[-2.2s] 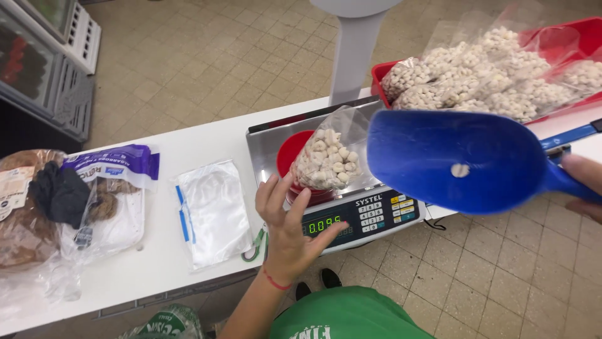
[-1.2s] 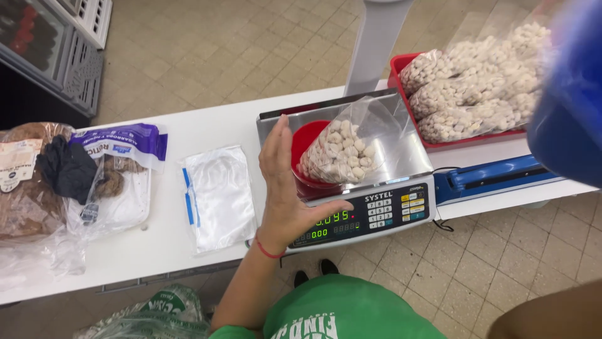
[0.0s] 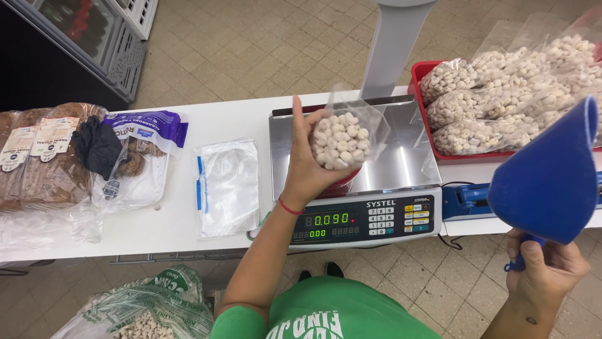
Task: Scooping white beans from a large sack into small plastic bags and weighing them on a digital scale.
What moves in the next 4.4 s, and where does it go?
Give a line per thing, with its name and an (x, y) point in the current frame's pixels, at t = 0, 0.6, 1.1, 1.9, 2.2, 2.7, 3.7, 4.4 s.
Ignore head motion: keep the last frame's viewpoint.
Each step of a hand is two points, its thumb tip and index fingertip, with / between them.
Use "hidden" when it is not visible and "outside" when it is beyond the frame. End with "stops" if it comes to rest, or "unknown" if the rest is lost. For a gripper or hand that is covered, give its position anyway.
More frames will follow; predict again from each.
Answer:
blue plastic scoop: (547, 184) (555, 184) (562, 210) (427, 282) (276, 321) outside outside (254, 330)
clear bag filled with white beans: (342, 139) (345, 153) stops
left hand: (361, 167)/(295, 99) (342, 216)/(285, 144) (268, 198)/(244, 174) (265, 216)/(250, 203) (146, 328)/(113, 330) outside outside outside
right hand: (526, 235)/(528, 232) (532, 238)/(536, 234) (572, 244)/(551, 232) (476, 289)/(460, 266) (330, 311)/(317, 298) outside outside outside/(308, 338)

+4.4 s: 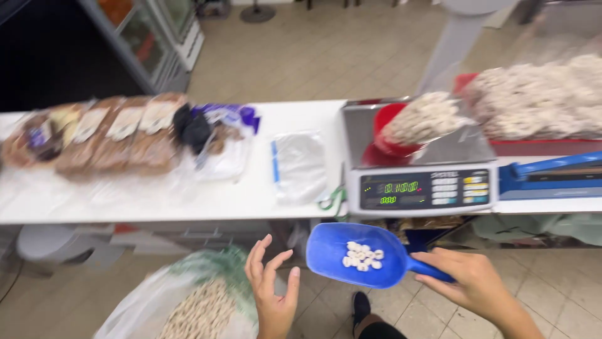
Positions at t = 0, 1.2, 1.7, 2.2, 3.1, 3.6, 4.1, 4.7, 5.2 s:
blue plastic scoop: (360, 255) hidden hidden (581, 224) outside outside outside outside outside
clear bag filled with white beans: (425, 120) (425, 120) (425, 120) (425, 120) outside outside outside outside outside
left hand: (294, 269)/(292, 254) (369, 165)/(368, 153) (372, 154)/(371, 142) (467, 124)/(488, 87) outside outside outside outside outside

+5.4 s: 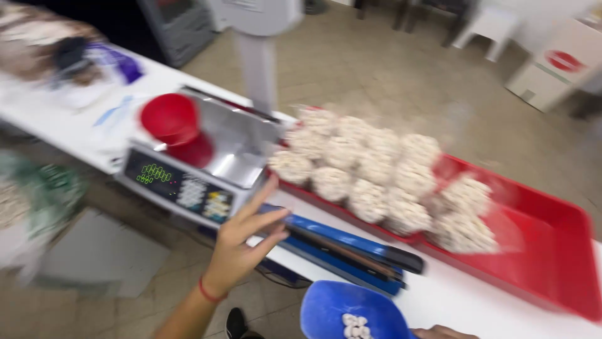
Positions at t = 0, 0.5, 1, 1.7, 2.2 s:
blue plastic scoop: (280, 302) (143, 276) (79, 201) (88, 139) (89, 129)
small clear plastic bag: hidden hidden hidden (135, 112) (119, 92)
left hand: (286, 233)/(290, 210) (76, 272)/(78, 262) (106, 152)/(116, 144) (143, 109)/(148, 98) (115, 93)/(118, 86)

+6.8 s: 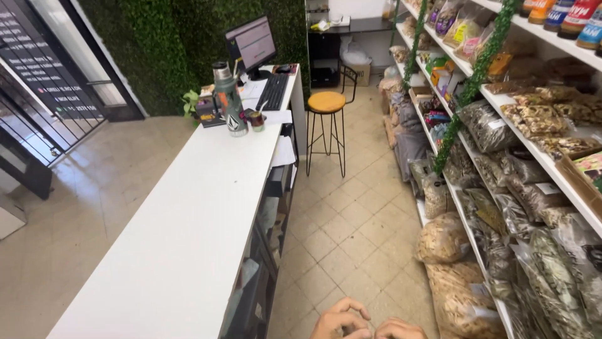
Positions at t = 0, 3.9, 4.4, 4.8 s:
left hand: (369, 326)/(367, 331) outside unknown

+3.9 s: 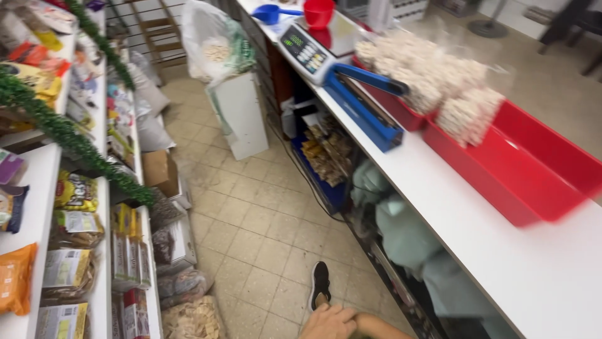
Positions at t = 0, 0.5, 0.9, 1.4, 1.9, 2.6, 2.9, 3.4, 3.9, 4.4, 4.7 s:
blue plastic scoop: (269, 14) (269, 14) (269, 14) (269, 14) (276, 19) (220, 47) (220, 45) (219, 53) (213, 49) (207, 34) (218, 29)
small clear plastic bag: hidden hidden hidden (222, 99) (204, 52) (198, 27) (196, 22) (192, 16) (187, 7) (188, 10) (185, 6)

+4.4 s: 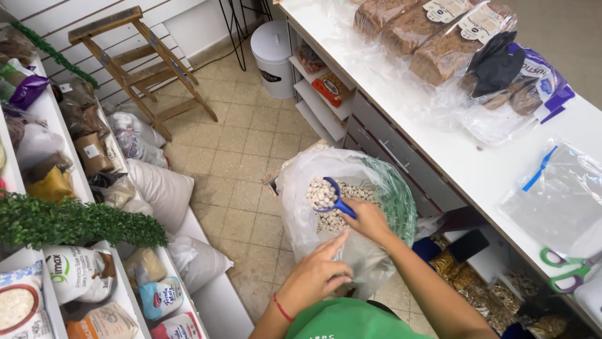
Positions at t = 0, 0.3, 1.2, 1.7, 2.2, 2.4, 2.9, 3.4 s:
blue plastic scoop: (325, 195) (369, 210) (404, 229) (392, 230) (389, 208) (402, 210) (369, 213) (334, 202)
small clear plastic bag: (357, 264) (351, 260) (365, 221) (367, 232) (363, 219) (349, 215) (345, 227) (337, 222)
left hand: (347, 279)/(347, 278) (342, 265)/(341, 267) (352, 217)/(353, 211) (359, 232)/(359, 231) (356, 232)/(360, 225) (340, 227)/(340, 224) (336, 253)/(336, 249) (331, 250)/(319, 255)
right hand: (343, 214)/(339, 203) (400, 243)/(398, 226) (448, 265)/(442, 244) (424, 247)/(422, 236) (417, 209)/(417, 213) (445, 220)/(452, 234) (380, 213)/(381, 216) (338, 206)/(343, 204)

